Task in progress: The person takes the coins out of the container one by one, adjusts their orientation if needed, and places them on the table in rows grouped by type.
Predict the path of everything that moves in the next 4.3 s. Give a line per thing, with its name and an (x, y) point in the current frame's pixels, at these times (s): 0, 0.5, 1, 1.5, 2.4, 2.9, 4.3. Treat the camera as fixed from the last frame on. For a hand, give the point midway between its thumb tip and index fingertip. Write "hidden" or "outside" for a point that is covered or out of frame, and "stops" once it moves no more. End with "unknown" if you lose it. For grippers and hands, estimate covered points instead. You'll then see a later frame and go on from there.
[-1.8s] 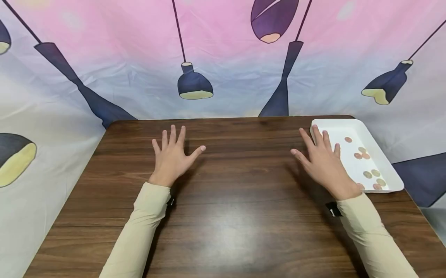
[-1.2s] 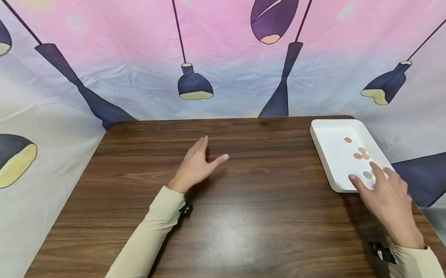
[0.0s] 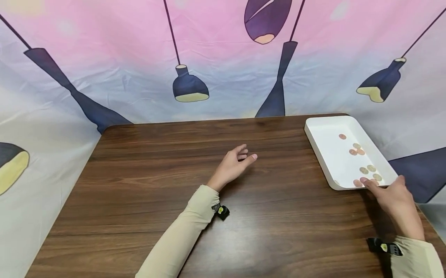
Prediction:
white plastic tray: (350, 152) (347, 152) (343, 152) (332, 155) (326, 156) (321, 155) (304, 161)
left hand: (246, 149) (256, 148) (266, 147) (267, 139) (278, 136) (274, 139) (252, 152)
right hand: (382, 179) (379, 177) (372, 173) (366, 170) (354, 169) (360, 162) (347, 157)

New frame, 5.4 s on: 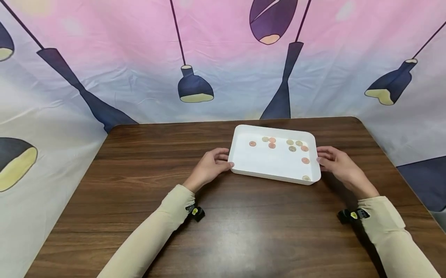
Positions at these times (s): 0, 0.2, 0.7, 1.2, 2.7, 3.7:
white plastic tray: (274, 154) (268, 155) (255, 155) (246, 155) (238, 154) (240, 154)
left hand: (226, 158) (220, 159) (209, 163) (200, 165) (193, 165) (208, 144)
right hand: (311, 153) (304, 152) (291, 151) (282, 151) (276, 154) (274, 155)

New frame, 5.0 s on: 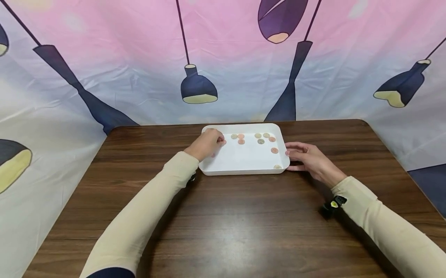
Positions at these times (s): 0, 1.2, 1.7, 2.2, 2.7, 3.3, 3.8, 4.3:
copper coin: (224, 142) (238, 144) (238, 143) (238, 141) (237, 140) (235, 142) (229, 141) (209, 155)
left hand: (220, 143) (233, 146) (233, 142) (233, 141) (233, 141) (230, 144) (225, 144) (205, 157)

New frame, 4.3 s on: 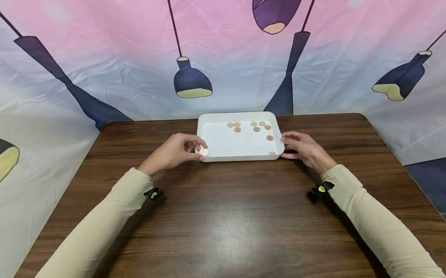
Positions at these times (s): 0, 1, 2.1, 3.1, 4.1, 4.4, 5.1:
copper coin: (203, 151) (187, 170) (192, 173) stops
copper coin: (238, 130) (238, 130) (238, 130) (238, 130) (234, 140) stops
left hand: (200, 154) (182, 173) (187, 175) (216, 135) (220, 141) (220, 142) (229, 143)

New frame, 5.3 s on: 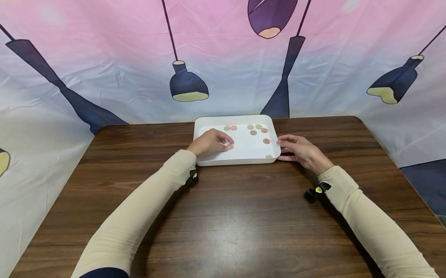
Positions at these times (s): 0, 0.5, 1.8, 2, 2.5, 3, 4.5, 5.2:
copper coin: (230, 146) (228, 144) (223, 142) (220, 145) (209, 161) (206, 174) (210, 175) (211, 174)
left hand: (225, 146) (223, 145) (220, 145) (216, 147) (205, 164) (202, 179) (199, 179) (202, 176)

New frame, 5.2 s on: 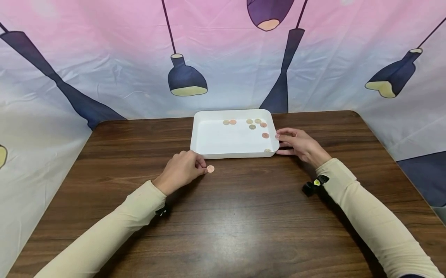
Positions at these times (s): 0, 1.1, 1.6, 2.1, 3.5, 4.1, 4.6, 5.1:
left hand: (201, 171) (199, 164) (202, 167) (186, 137) stops
right hand: (269, 135) (269, 133) (269, 133) (269, 133) (250, 117) (258, 131) (253, 132) (247, 127)

